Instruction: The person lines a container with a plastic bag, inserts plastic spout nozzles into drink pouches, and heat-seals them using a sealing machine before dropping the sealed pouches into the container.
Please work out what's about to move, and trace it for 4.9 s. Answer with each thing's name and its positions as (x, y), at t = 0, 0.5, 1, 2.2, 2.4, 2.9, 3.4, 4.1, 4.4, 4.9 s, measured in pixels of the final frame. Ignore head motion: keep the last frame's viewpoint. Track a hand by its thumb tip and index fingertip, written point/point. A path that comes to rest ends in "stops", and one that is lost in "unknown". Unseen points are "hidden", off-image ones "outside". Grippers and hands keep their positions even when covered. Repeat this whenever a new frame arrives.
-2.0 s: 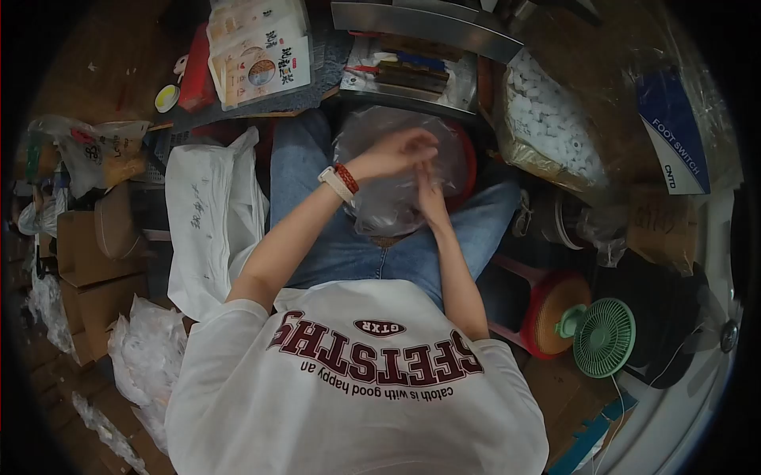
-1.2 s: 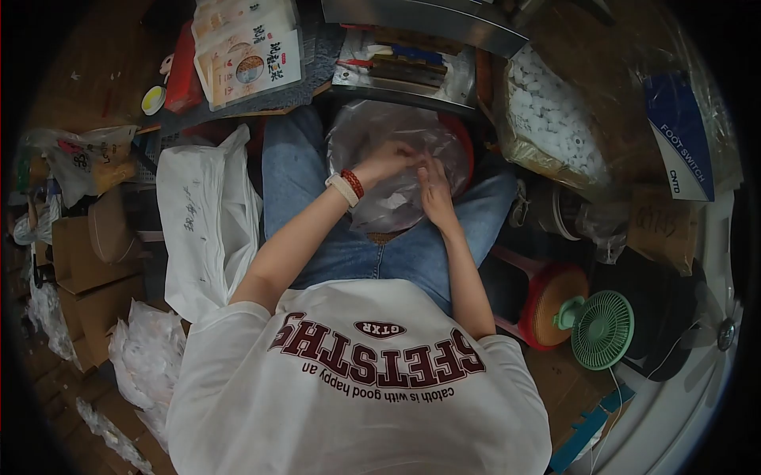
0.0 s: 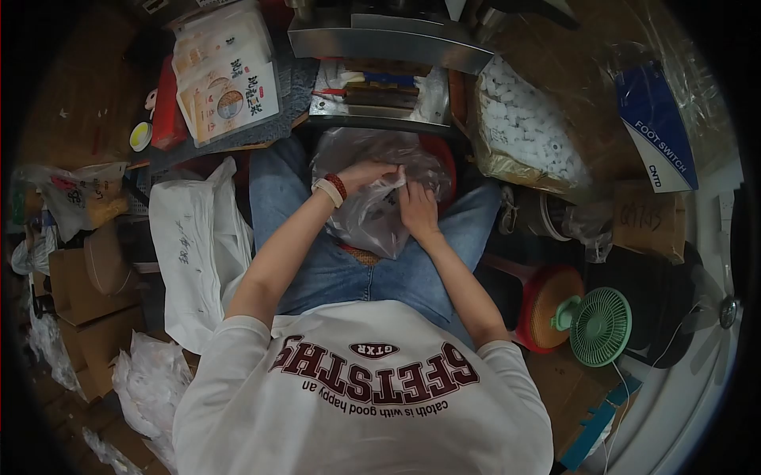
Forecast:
filled clear plastic bag: (378, 190) (378, 185) (376, 187) (383, 189) (371, 225) (152, 265) (176, 427) (160, 387) stops
left hand: (398, 163)/(400, 177) (362, 157)/(364, 165) (408, 189)/(415, 181) (402, 202)/(419, 219) (405, 231)/(451, 250) outside/(92, 460) (161, 434)/(172, 440) (281, 217)/(278, 209) (310, 169)/(317, 171) (321, 210)/(322, 207)
right hand: (402, 199)/(401, 177) (433, 220)/(428, 223) (406, 185)/(404, 182) (447, 182)/(440, 174) (448, 179)/(434, 174) (380, 193)/(382, 188) (388, 196)/(388, 194) (437, 179)/(452, 174) (439, 186)/(453, 183) (441, 186)/(450, 178)

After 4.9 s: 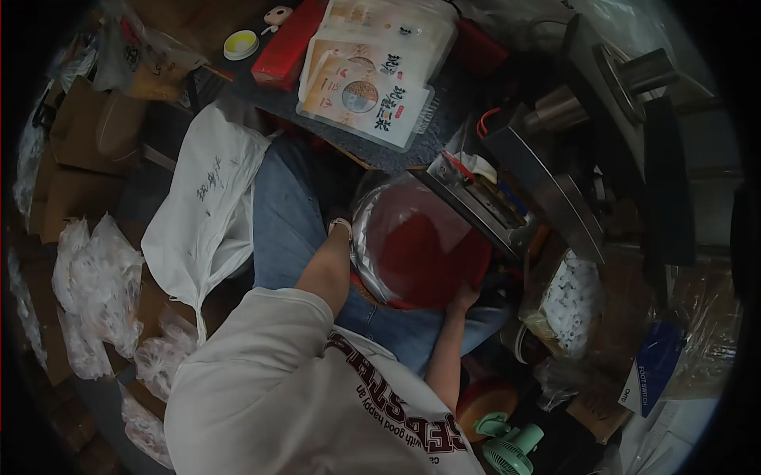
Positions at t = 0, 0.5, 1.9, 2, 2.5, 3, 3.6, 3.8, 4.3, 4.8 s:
clear plastic liner bag: hidden (372, 224) (398, 236) (411, 234) (421, 248) (424, 259) (428, 250) stops
stack of pouches with round soybean print: (375, 71) (375, 71) (375, 71) (375, 71) (375, 71) (375, 71) (375, 71) (377, 57) (382, 44) (382, 43)
left hand: (344, 217)/(346, 213) (351, 177)/(340, 175) (394, 187)/(390, 188) (383, 187)/(387, 186) (382, 194)/(397, 190) (409, 169)/(404, 160) (350, 134)/(349, 130) outside outside (393, 87)/(395, 37)
right hand: (464, 275)/(474, 271) (461, 275)/(478, 274) (384, 308)/(382, 293) (416, 302)/(419, 285) (486, 266)/(501, 247) (493, 260)/(506, 251) (399, 236)/(419, 220) (369, 133)/(433, 106) (387, 88)/(451, 70) (395, 101)/(437, 84)

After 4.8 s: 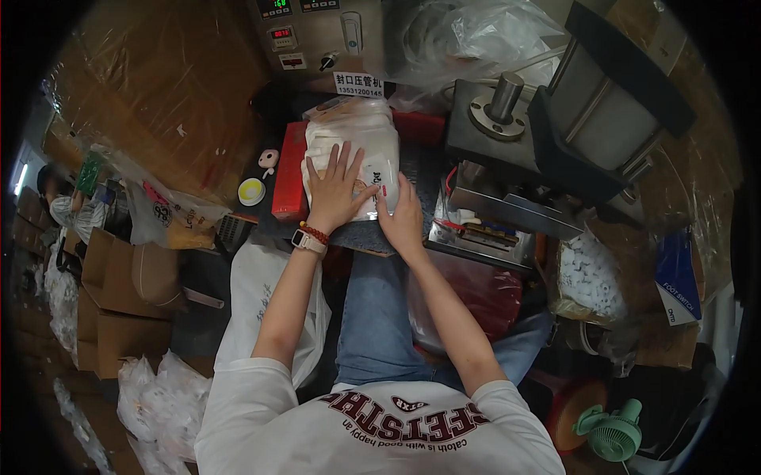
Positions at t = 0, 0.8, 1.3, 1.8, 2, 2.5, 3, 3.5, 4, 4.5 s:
stack of pouches with millstone print: hidden hidden hidden hidden hidden hidden (279, 319) (340, 338) (398, 338) (399, 367)
small orange printed card: hidden (283, 114) (278, 123) (294, 126) stops
white woven sack: (268, 306) (268, 306) (268, 306) (268, 306) (263, 326) (267, 314) (272, 312) (277, 331) stops
left hand: (376, 188)/(360, 150) (268, 120)/(271, 115) (265, 155)/(256, 128) (326, 341)/(328, 331) (266, 311)/(263, 298) (270, 298)/(265, 287) (273, 323)/(266, 315) (330, 355)/(331, 334) (368, 338)/(365, 312) (381, 341)/(382, 313)
right hand: (382, 198)/(404, 171) (495, 347)/(492, 341) (493, 342)/(489, 335) (413, 368)/(409, 360) (390, 367)/(384, 359) (371, 377)/(366, 368) (346, 190)/(352, 189) (378, 332)/(351, 325) (441, 339)/(410, 325) (430, 387)/(408, 371)

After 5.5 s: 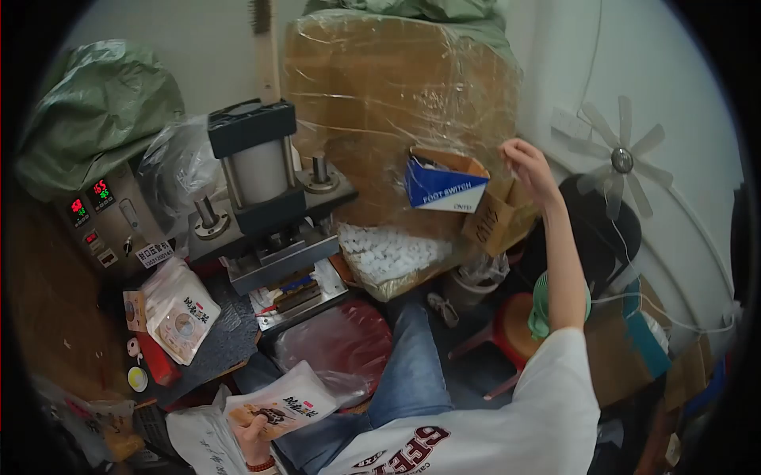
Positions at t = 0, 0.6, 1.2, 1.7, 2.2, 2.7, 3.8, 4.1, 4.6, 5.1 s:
stack of pouches with millstone print: (282, 404) (202, 350) (195, 344) (195, 348) (189, 326) (195, 328) stops
printed drink pouch: hidden hidden hidden hidden hidden hidden (313, 338) (305, 313) (300, 308) hidden
printed drink pouch: hidden hidden hidden hidden hidden hidden hidden hidden (233, 359) (308, 354)
white plastic spout: hidden hidden hidden hidden hidden hidden hidden hidden (338, 295) (310, 334)
left hand: (259, 416)/(244, 397) (199, 355)/(178, 345) (188, 358)/(174, 348) (186, 365)/(172, 350) (174, 338)/(152, 318) (214, 318)/(187, 303) (308, 333)/(313, 336) (294, 301)/(302, 303) (246, 376)/(241, 348) (300, 366)/(303, 349)
right hand: (506, 163)/(499, 165) (216, 343)/(206, 329) (210, 324)/(194, 314) (215, 329)/(197, 318) (243, 367)/(218, 357) (378, 257)/(372, 249) (348, 289)/(345, 267) (365, 261)/(363, 253) (339, 303)/(337, 277) (321, 340)/(300, 320)

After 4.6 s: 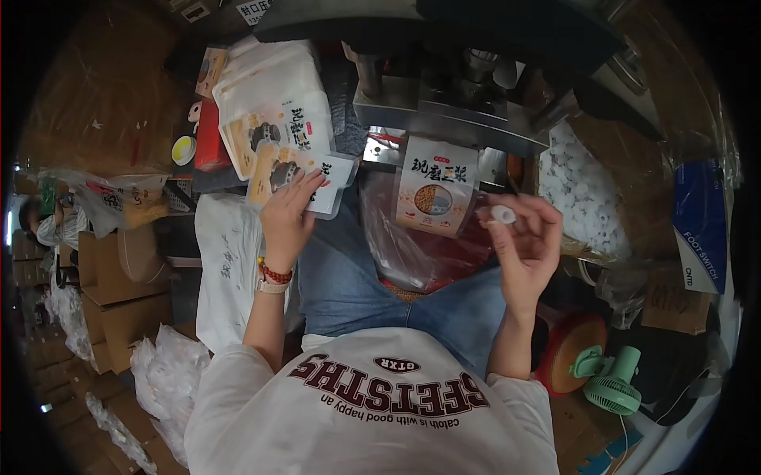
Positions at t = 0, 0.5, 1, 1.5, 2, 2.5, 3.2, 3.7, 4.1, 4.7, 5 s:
printed drink pouch: (302, 180) (400, 261) (436, 200) (435, 187) hidden hidden hidden hidden hidden hidden hidden
printed drink pouch: hidden hidden hidden (298, 182) (414, 242) (435, 202) (435, 205) hidden hidden hidden hidden
printed drink pouch: hidden hidden hidden hidden hidden hidden (340, 198) (348, 204) (420, 249) (436, 191) (436, 191)
white plastic spout: (502, 215) (424, 245) hidden hidden hidden hidden hidden hidden hidden hidden hidden
white plastic spout: hidden hidden hidden (560, 183) (438, 225) (441, 195) (445, 151) hidden hidden hidden hidden
white plastic spout: hidden hidden hidden hidden hidden hidden (487, 240) (443, 233) (441, 202) hidden hidden
left hand: (308, 204)/(321, 170) (380, 251)/(400, 234) (438, 163)/(443, 169) (304, 206)/(316, 176) (401, 241)/(409, 231) (431, 159)/(436, 166) (334, 225)/(354, 203) (351, 241)/(381, 220) (412, 232)/(418, 227) (367, 141)/(351, 115) (312, 204)/(323, 176)
right hand: (494, 225)/(520, 191) (431, 260)/(425, 219) (542, 187)/(548, 165) (543, 186)/(558, 175) (435, 239)/(448, 197) (545, 183)/(549, 170) (479, 250)/(497, 224) (436, 252)/(451, 228) (464, 236)/(477, 202) (547, 186)/(551, 173) (519, 210)/(532, 189)

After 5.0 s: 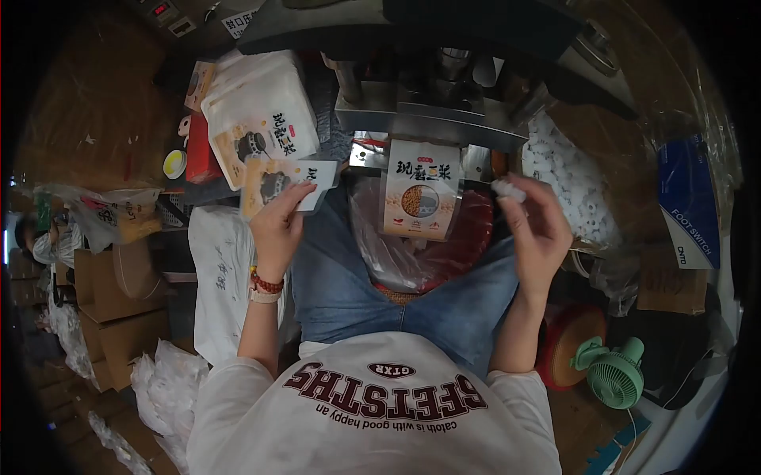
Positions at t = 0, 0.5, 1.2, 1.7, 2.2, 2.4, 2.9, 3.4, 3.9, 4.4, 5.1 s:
printed drink pouch: (287, 188) (399, 236) (412, 197) (404, 200) hidden hidden hidden hidden hidden hidden hidden
printed drink pouch: hidden hidden hidden (290, 207) (388, 270) (392, 274) (398, 266) (422, 210) (420, 193) (420, 193) hidden
printed drink pouch: hidden hidden hidden hidden hidden hidden hidden hidden hidden (322, 206) (400, 244)
white plastic spout: (508, 190) (420, 227) hidden hidden hidden hidden hidden hidden hidden hidden hidden
white plastic spout: hidden hidden hidden (480, 196) (428, 203) (422, 203) (418, 198) (426, 147) hidden hidden hidden
white plastic spout: hidden hidden hidden hidden hidden hidden hidden hidden (569, 194) (397, 221) (439, 241)
left hand: (302, 211)/(311, 183) (388, 239)/(399, 226) (382, 154)/(372, 149) (309, 221)/(314, 200) (397, 259)/(403, 251) (403, 252)/(408, 243) (405, 247)/(408, 251) (414, 185)/(420, 193) (367, 154)/(342, 131) (318, 231)/(338, 207) (406, 239)/(418, 226)
right hand: (503, 203)/(514, 181) (423, 244)/(427, 207) (528, 180)/(528, 162) (483, 206)/(482, 178) (449, 204)/(439, 179) (481, 185)/(476, 162) (541, 169)/(543, 154) (539, 169)/(544, 161) (564, 201)/(571, 188) (404, 245)/(407, 220) (441, 249)/(445, 220)

